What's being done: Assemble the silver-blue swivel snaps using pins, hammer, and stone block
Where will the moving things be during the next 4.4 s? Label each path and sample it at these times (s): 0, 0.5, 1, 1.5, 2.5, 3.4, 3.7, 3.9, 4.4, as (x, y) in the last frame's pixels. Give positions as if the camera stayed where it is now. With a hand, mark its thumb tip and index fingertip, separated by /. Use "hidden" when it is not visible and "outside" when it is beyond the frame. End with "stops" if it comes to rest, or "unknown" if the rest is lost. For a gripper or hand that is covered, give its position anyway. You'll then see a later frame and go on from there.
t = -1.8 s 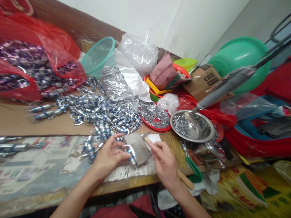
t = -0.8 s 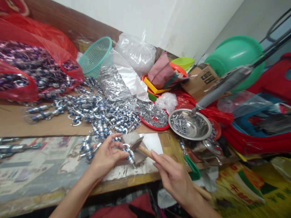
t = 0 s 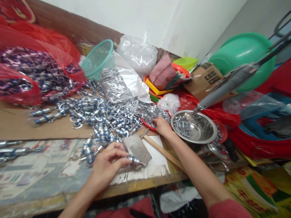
wooden-handled hammer: (163, 151) (163, 151) (163, 151) (163, 151) (163, 151) (163, 151) (163, 151) (163, 153) (157, 164)
left hand: (130, 159)/(130, 159) (130, 159)/(129, 147) (129, 155)/(131, 157) (128, 157)/(131, 160) (130, 159)/(127, 139) (131, 159)/(131, 143) (130, 160)/(130, 142) (130, 159)/(128, 140) (130, 159)/(125, 136)
right hand: (157, 124)/(152, 123) (133, 154)/(129, 153) (140, 167)/(132, 162) (145, 170)/(133, 165) (159, 124)/(155, 121) (132, 169)/(133, 169) (143, 161)/(136, 158) (157, 149)/(156, 145) (164, 168)/(152, 156)

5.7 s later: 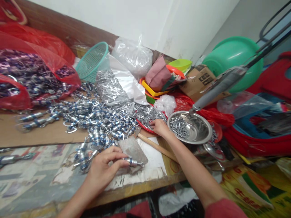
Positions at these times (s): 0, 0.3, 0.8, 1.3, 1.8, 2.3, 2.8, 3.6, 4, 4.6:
silver-blue swivel snap: (131, 162) (131, 162) (129, 161) (130, 163) (129, 163) (128, 169) (126, 166) stops
left hand: (128, 159)/(131, 158) (127, 160)/(130, 156) (125, 160)/(126, 147) (126, 160)/(128, 162) (127, 163)/(127, 155) (129, 166)/(125, 151) (126, 166)/(120, 153) stops

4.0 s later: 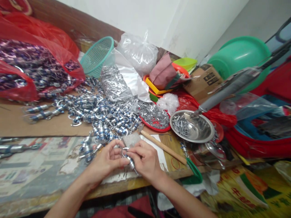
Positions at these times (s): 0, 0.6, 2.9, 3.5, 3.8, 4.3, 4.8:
wooden-handled hammer: (161, 146) (161, 148) (162, 158) stops
silver-blue swivel snap: hidden hidden (66, 127) (136, 157) (129, 155) (134, 158) (136, 164)
left hand: (131, 160)/(124, 148) (131, 160)/(124, 148) (63, 129)/(56, 130) (133, 157)/(132, 156) (131, 157)/(129, 146) (131, 155)/(133, 155) (132, 159)/(135, 163)
right hand: (128, 152)/(125, 154) (156, 146)/(156, 143) (159, 139)/(153, 137) (152, 138)/(149, 136) (133, 152)/(132, 153) (142, 166)/(134, 163) (141, 167)/(135, 162)

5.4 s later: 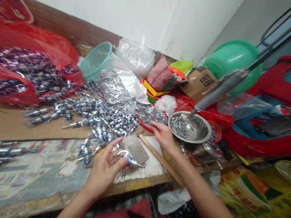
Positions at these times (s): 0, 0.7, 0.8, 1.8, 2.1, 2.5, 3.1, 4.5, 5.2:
wooden-handled hammer: (158, 156) (158, 156) (158, 156) (158, 156) (156, 154) (157, 167) (157, 148) (160, 149) (160, 149)
left hand: (129, 156)/(124, 140) (128, 158)/(123, 137) (128, 158)/(124, 137) (128, 158)/(124, 137) (128, 158)/(124, 138) (128, 158)/(123, 137) (128, 158)/(128, 155) (129, 158)/(132, 157) (128, 159)/(130, 146)
right hand: (151, 130)/(147, 125) (144, 133)/(143, 132) (139, 147)/(136, 146) (138, 164)/(130, 158) (152, 151)/(152, 145) (164, 173)/(153, 158) (152, 143)/(149, 137) (151, 125)/(149, 125) (135, 154)/(129, 144)

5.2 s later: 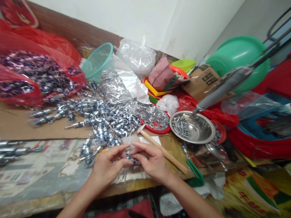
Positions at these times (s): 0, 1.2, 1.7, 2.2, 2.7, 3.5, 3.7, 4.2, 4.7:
wooden-handled hammer: (162, 150) (162, 150) (162, 150) (162, 150) (162, 150) (162, 150) (162, 150) (160, 150) (159, 158)
left hand: (129, 159)/(130, 146) (131, 163)/(130, 151) (129, 157)/(126, 140) (128, 157)/(124, 138) stops
right hand: (135, 155)/(130, 144) (134, 166)/(130, 164) (156, 125)/(152, 121) (154, 126)/(150, 122) (153, 125)/(151, 124) (128, 154)/(124, 155) (128, 155)/(122, 154) (153, 145)/(152, 139) (168, 171)/(159, 157)

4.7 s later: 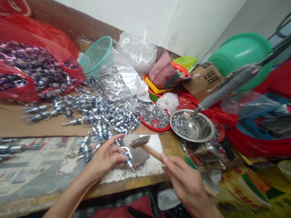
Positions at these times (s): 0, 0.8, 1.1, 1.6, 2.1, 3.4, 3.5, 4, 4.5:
wooden-handled hammer: (160, 157) (161, 144) stops
silver-blue swivel snap: (129, 162) (134, 157) (134, 157) (130, 155) (133, 159) (130, 162) stops
left hand: (128, 156)/(124, 136) (131, 155)/(133, 155) (128, 156)/(133, 154) (128, 155)/(133, 145) (130, 158)/(133, 160) (128, 159)/(124, 142) (129, 159)/(125, 143) stops
right hand: (169, 170)/(160, 156) (158, 125)/(155, 125) (156, 122)/(154, 118) (132, 157)/(130, 157) (142, 169)/(133, 167) (148, 130)/(145, 129) (141, 143)/(138, 144) (129, 156)/(126, 154) (129, 155)/(129, 153)

